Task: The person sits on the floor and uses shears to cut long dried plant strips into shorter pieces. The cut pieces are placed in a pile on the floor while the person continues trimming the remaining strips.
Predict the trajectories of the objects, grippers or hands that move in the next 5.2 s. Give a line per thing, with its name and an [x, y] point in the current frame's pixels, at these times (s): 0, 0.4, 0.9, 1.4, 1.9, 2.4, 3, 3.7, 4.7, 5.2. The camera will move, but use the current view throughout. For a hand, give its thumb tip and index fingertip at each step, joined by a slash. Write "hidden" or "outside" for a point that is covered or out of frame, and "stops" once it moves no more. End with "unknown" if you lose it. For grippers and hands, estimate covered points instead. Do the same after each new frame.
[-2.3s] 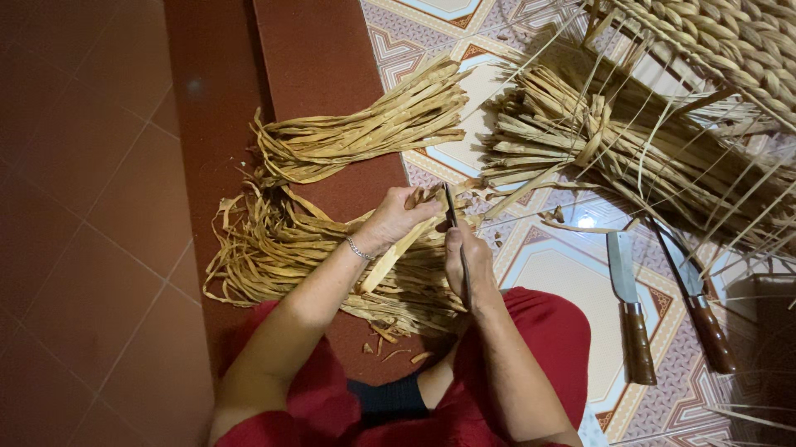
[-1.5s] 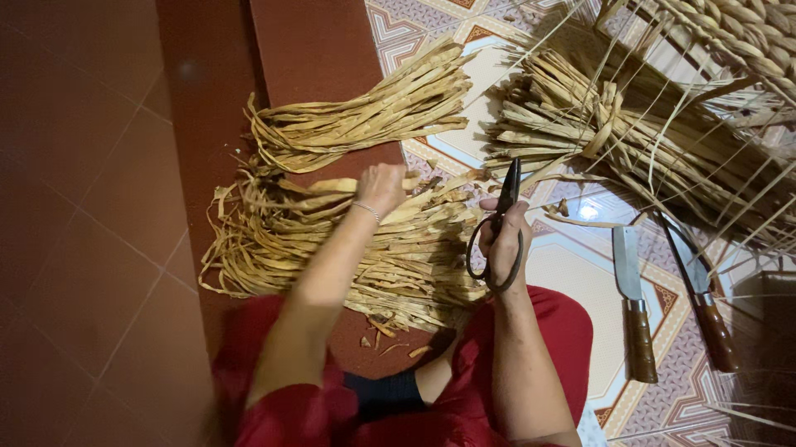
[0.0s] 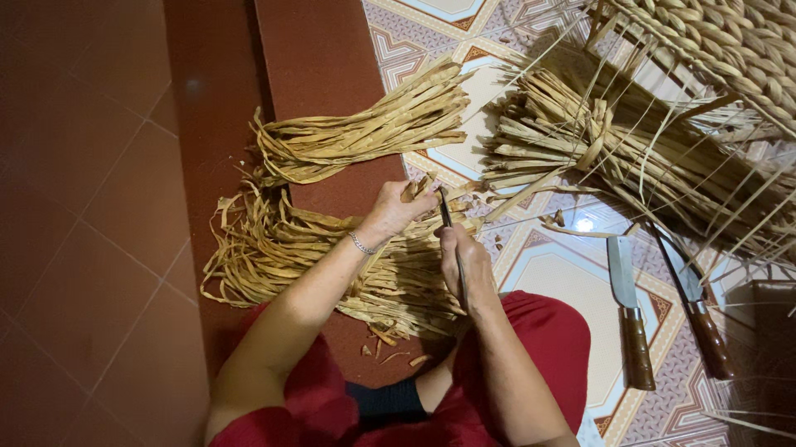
black metal shears: [453, 241] [455, 239] [528, 232] [514, 230] [446, 241] [470, 235] [455, 239] [523, 233] [449, 242] [447, 244]
bunch of dried plant strips: [391, 219] [391, 221] [373, 220] [376, 218] [381, 218] [374, 220] [379, 222] [356, 218] [385, 225] [383, 234]
left hand: [434, 202]/[429, 204] [440, 205]/[434, 207] [420, 192]/[412, 180] [416, 202]/[413, 198] [425, 200]/[418, 198] [422, 204]/[413, 206] [431, 203]/[427, 198] [395, 197]/[399, 196] [432, 203]/[428, 202] [432, 205]/[429, 204]
right hand: [448, 228]/[442, 230] [459, 225]/[440, 238] [568, 212]/[521, 205] [537, 205]/[503, 205] [438, 230]/[435, 232] [474, 217]/[450, 219] [458, 224]/[440, 231] [565, 215]/[515, 212] [444, 227]/[438, 223] [444, 230]/[437, 227]

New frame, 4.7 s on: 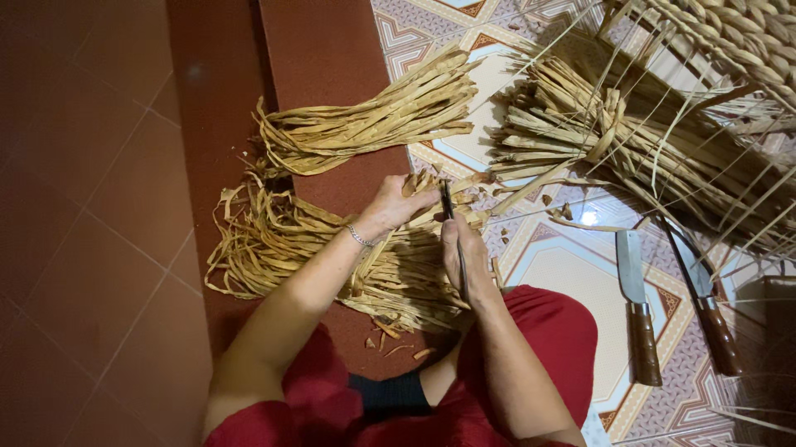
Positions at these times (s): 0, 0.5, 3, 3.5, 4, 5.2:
black metal shears: [454, 235] [453, 237] [417, 214] [412, 256] stops
bunch of dried plant strips: [389, 217] [388, 227] hidden [313, 75] [227, 127] [376, 202]
right hand: [449, 220]/[443, 215] [450, 223]/[442, 220] [407, 232]/[413, 206] [301, 214]/[315, 82] [429, 206]/[427, 189] [465, 201]/[476, 194]

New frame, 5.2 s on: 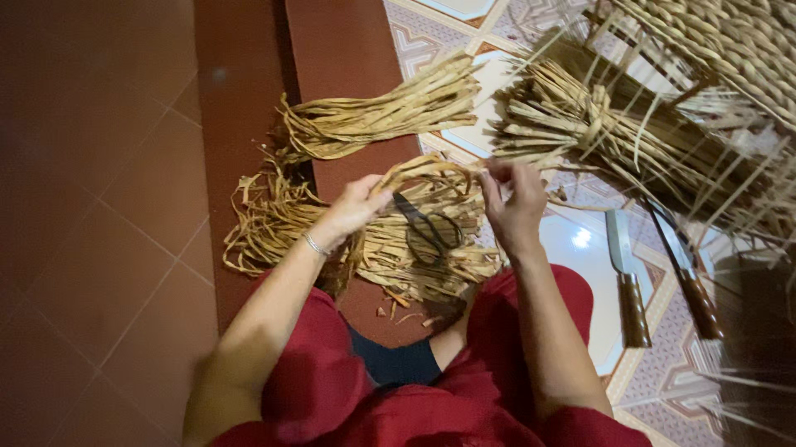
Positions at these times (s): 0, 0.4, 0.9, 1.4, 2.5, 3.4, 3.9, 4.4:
black metal shears: [423, 227] [420, 226] [426, 228] [432, 232] [450, 222] stops
bunch of dried plant strips: [388, 184] [367, 169] [350, 164] [353, 165] [362, 184] [360, 188] stops
left hand: [393, 195]/[396, 188] [366, 168]/[372, 187] [357, 158]/[366, 173] [360, 166]/[362, 175] [373, 187]/[371, 197] [372, 201]/[369, 208] [369, 193]/[373, 202] [374, 201]/[373, 207]
right hand: [470, 182]/[480, 175] [426, 240]/[433, 220] [429, 242]/[442, 220] [444, 222]/[413, 215] [447, 217]/[438, 204] [454, 214]/[428, 207] stops

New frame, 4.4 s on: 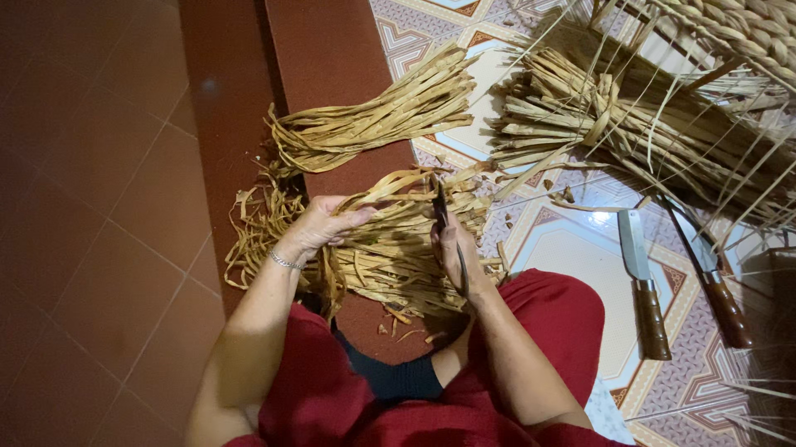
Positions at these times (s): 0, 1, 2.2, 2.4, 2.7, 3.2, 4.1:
black metal shears: [445, 230] [431, 249] [432, 248] [443, 236] [449, 232] [463, 232] [441, 245]
bunch of dried plant strips: [353, 202] [371, 221] [378, 218] [376, 219] [374, 218] [370, 217] [359, 219]
left hand: [370, 214]/[370, 219] [372, 204]/[371, 206] [382, 225]/[388, 223] [377, 228]/[384, 227] [376, 226]/[381, 226] [372, 223]/[375, 225] [364, 223]/[371, 216]
right hand: [452, 228]/[429, 215] [422, 248]/[419, 228] [424, 246]/[410, 226] [452, 230]/[420, 220] [455, 231]/[429, 217] [473, 218]/[445, 222] [434, 237]/[429, 223]

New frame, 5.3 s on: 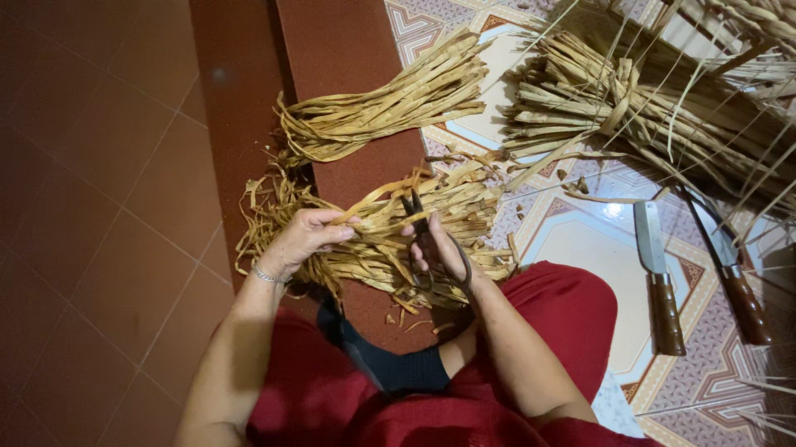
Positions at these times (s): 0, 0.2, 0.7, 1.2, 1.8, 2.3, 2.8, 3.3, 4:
black metal shears: [429, 242] [440, 227] [443, 234] [434, 252] [428, 250] [432, 249] [422, 256] [425, 245] [439, 243]
bunch of dried plant strips: [353, 221] [352, 221] [342, 219] [327, 225] [319, 235] [307, 233] [299, 221] [302, 240] [300, 240]
left hand: [349, 233]/[358, 223] [344, 238]/[355, 227] [330, 232]/[337, 223] [314, 232]/[324, 223] [304, 244]/[315, 234] [286, 240]/[296, 233] [272, 226]/[282, 218] [270, 252]/[280, 244] [261, 251]/[271, 242]
right hand: [439, 214]/[405, 234] [453, 206]/[420, 219] [450, 214]/[427, 234] [437, 224]/[412, 249] [426, 229]/[402, 242] [431, 232]/[422, 248] [431, 225]/[395, 250] [436, 222]/[408, 236] [447, 224]/[420, 238]

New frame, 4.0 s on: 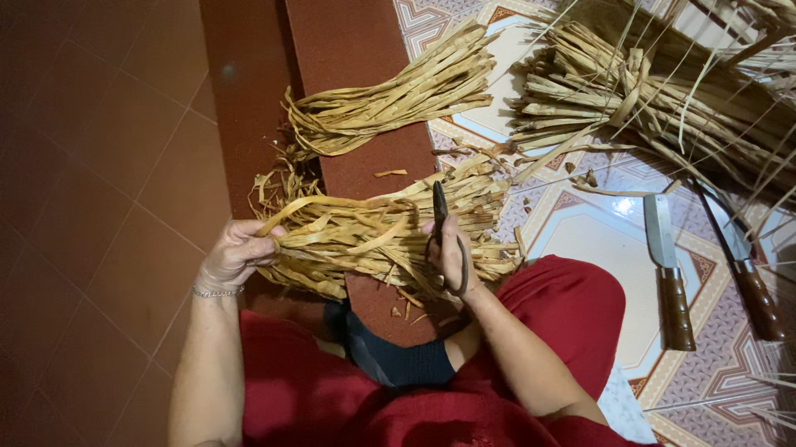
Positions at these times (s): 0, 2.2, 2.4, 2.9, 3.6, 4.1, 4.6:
black metal shears: [445, 237] [516, 216] [521, 223] [535, 224] [578, 208] stops
bunch of dried plant strips: [306, 232] outside [358, 76] [375, 105] [375, 97] stops
bunch of dried plant strips: hidden [404, 209] [404, 209] [404, 209] [394, 216] [402, 201] [389, 167]
left hand: [268, 244]/[279, 235] outside [270, 70]/[281, 73] [322, 111]/[311, 135] [423, 269]/[433, 203] [385, 223]/[395, 193] [403, 199]/[390, 141]
right hand: [453, 218]/[426, 232] [551, 193]/[505, 191] [556, 200]/[509, 198] [573, 198]/[526, 198] [620, 181]/[573, 183] [616, 177]/[569, 181] [619, 173]/[572, 178]

